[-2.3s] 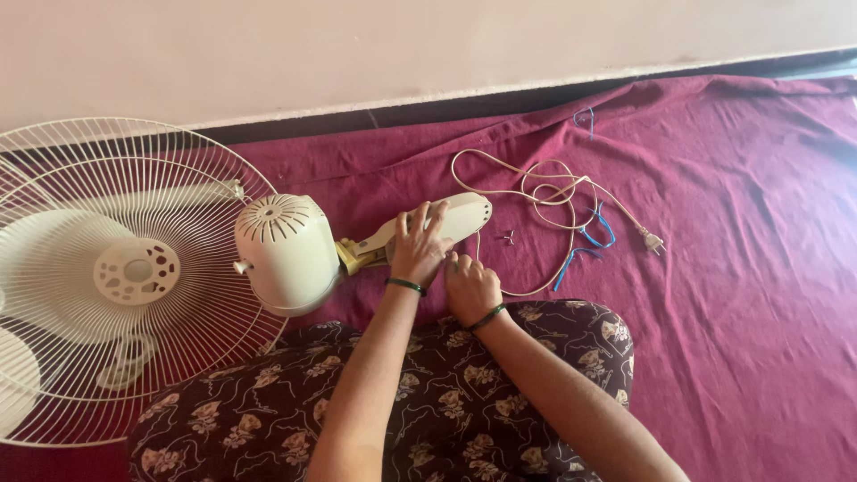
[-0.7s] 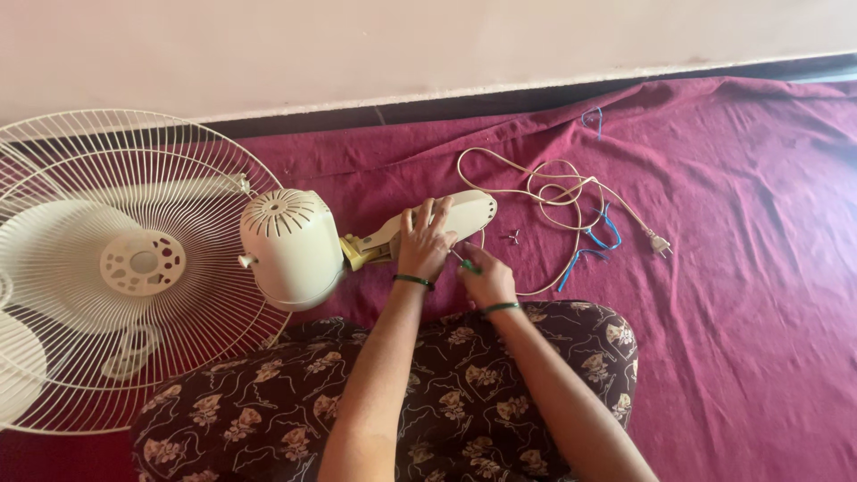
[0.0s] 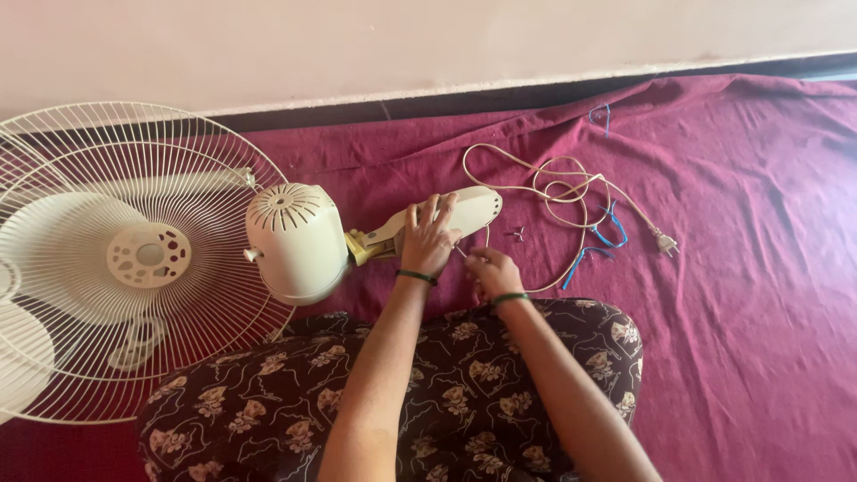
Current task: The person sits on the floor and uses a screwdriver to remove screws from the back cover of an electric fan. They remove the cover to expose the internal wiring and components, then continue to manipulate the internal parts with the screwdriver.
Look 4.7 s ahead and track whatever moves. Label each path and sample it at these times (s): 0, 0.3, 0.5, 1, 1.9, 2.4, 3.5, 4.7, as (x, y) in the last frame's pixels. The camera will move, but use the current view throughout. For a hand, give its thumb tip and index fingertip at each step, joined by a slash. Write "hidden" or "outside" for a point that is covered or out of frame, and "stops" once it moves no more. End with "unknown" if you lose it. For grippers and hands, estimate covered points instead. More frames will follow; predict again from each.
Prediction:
green-handled screwdriver: (470, 261) (465, 254) (465, 254) (468, 254) (471, 257) (465, 246) (501, 241) (500, 227)
left hand: (452, 237)/(452, 239) (450, 239)/(454, 235) (454, 238)/(453, 237) (455, 236)/(449, 239) (448, 232)/(451, 231) (449, 232)/(457, 232) (450, 234)/(451, 220) (453, 232)/(446, 221)
right hand: (472, 261)/(473, 253) (476, 273)/(466, 250) (473, 271)/(465, 251) (472, 264)/(465, 253) (467, 255)/(464, 242) (462, 254)/(460, 244) (498, 242)/(493, 226) (493, 228)/(491, 214)

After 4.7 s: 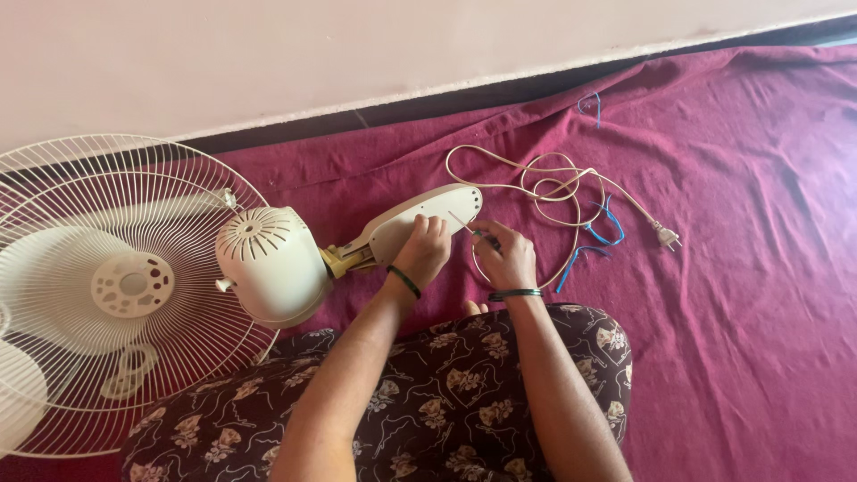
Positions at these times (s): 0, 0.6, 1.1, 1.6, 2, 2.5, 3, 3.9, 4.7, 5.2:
green-handled screwdriver: (483, 237) (483, 234) (485, 234) (554, 211) (538, 211) (507, 218) (501, 225) (506, 213) stops
left hand: (439, 243)/(433, 232) (442, 244)/(440, 247) (439, 237)/(434, 239) (504, 239)/(503, 241) (490, 238)/(497, 226) (423, 250)/(410, 198) (426, 254)/(410, 202) (425, 254)/(411, 204) (423, 256)/(412, 206) (418, 252)/(410, 209)
right hand: (476, 238)/(474, 224) (477, 235)/(473, 221) (477, 234)/(474, 221) (559, 213)/(556, 198) (543, 211)/(538, 197) (504, 228)/(509, 212) (503, 229)/(505, 219) (504, 214)/(507, 202) stops

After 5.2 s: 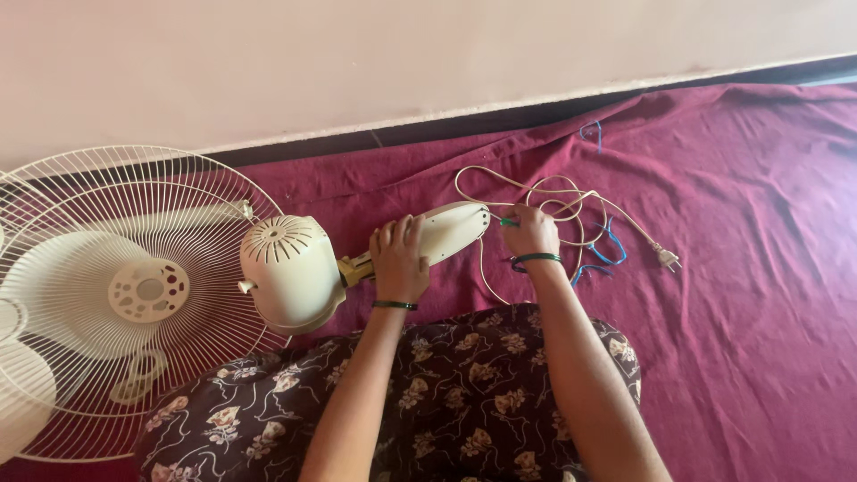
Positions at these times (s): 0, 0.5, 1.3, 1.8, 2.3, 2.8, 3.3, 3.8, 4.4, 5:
green-handled screwdriver: (508, 221) (507, 223) (506, 220) (508, 224) (507, 228) (506, 232) (493, 221) (504, 239) (481, 251) (477, 273)
cream fan body with motor: (366, 262) (361, 255) (358, 261) (361, 272) (360, 269) (361, 271) (357, 271) (352, 270) (335, 285) (324, 298)
left hand: (425, 256)/(420, 214) (452, 389)/(467, 369) (448, 263)/(435, 224) (454, 238)/(449, 199) (443, 233)/(448, 201) (443, 232)/(452, 206) (466, 213)/(462, 200) (472, 222)/(472, 210) (461, 247)/(463, 240) (445, 262)/(451, 251)
right hand: (508, 223)/(506, 214) (507, 224)/(507, 215) (505, 223)/(505, 210) (507, 223)/(503, 212) (503, 229)/(501, 219) (501, 238)/(500, 219) (499, 240)/(491, 216) (500, 239)/(492, 226) (491, 271)/(479, 245) (475, 281)/(465, 261)

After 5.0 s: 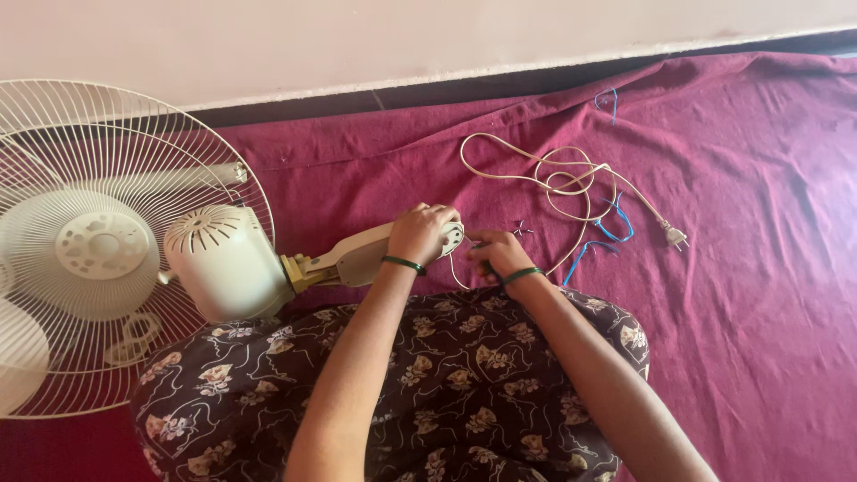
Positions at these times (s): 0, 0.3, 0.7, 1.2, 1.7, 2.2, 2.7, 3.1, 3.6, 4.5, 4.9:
left hand: (445, 234)/(453, 223) (452, 228)/(455, 223) (458, 229)/(461, 232) (456, 230)/(464, 219) (455, 220)/(462, 230) (459, 228)/(461, 232) (456, 227)/(464, 226) (456, 223)/(460, 229) (458, 230)/(461, 229) (455, 227)/(461, 228) (457, 222)/(460, 230)

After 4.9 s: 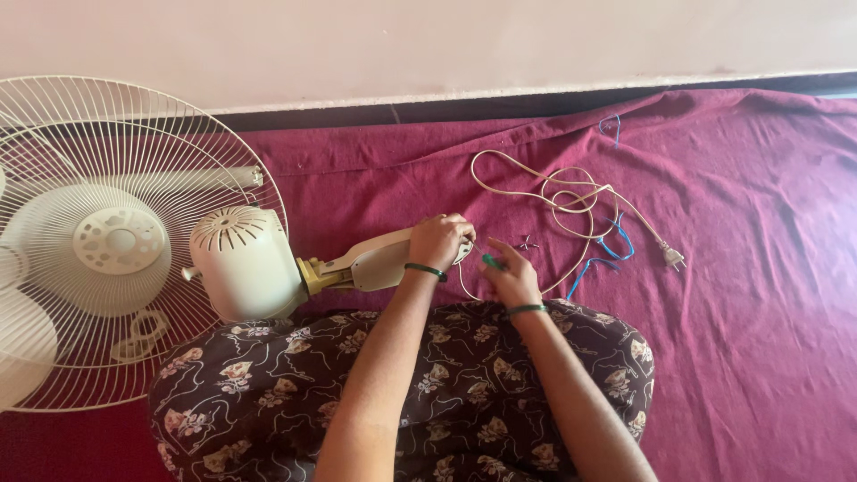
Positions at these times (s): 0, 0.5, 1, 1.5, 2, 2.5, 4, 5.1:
green-handled screwdriver: (491, 261) (485, 256) (492, 259) (528, 254) (496, 258) (512, 257) (497, 254) (491, 252)
right hand: (484, 267)/(488, 239) (486, 269)/(477, 254) (493, 260)/(490, 248) (528, 261)/(524, 244) (492, 261)/(490, 248) (510, 259)/(508, 247) (492, 257)/(491, 246) (489, 266)/(481, 243)

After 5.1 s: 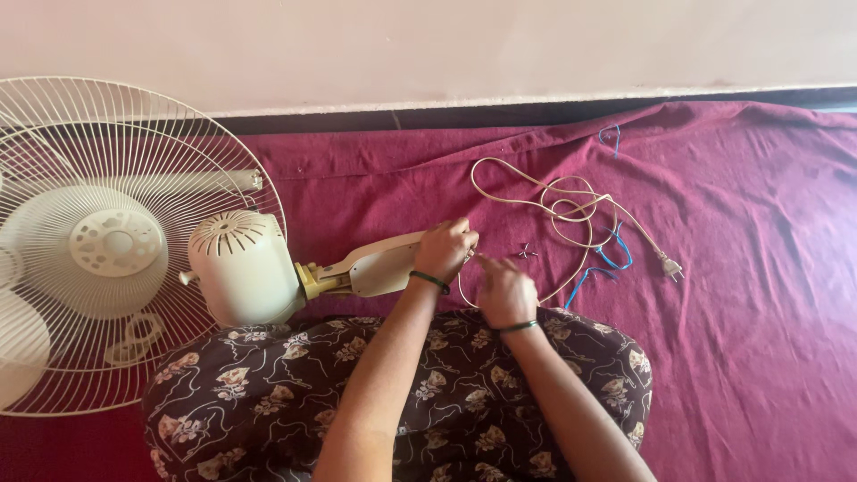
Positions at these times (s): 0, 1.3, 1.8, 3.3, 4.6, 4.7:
green-handled screwdriver: (487, 262) (494, 268) (487, 263) (488, 267) (523, 251) (523, 251)
right hand: (485, 276)/(478, 253) (487, 270)/(494, 249) (488, 273)/(481, 254) (489, 264)/(494, 248) (527, 256)/(528, 243) (527, 255)/(527, 242)

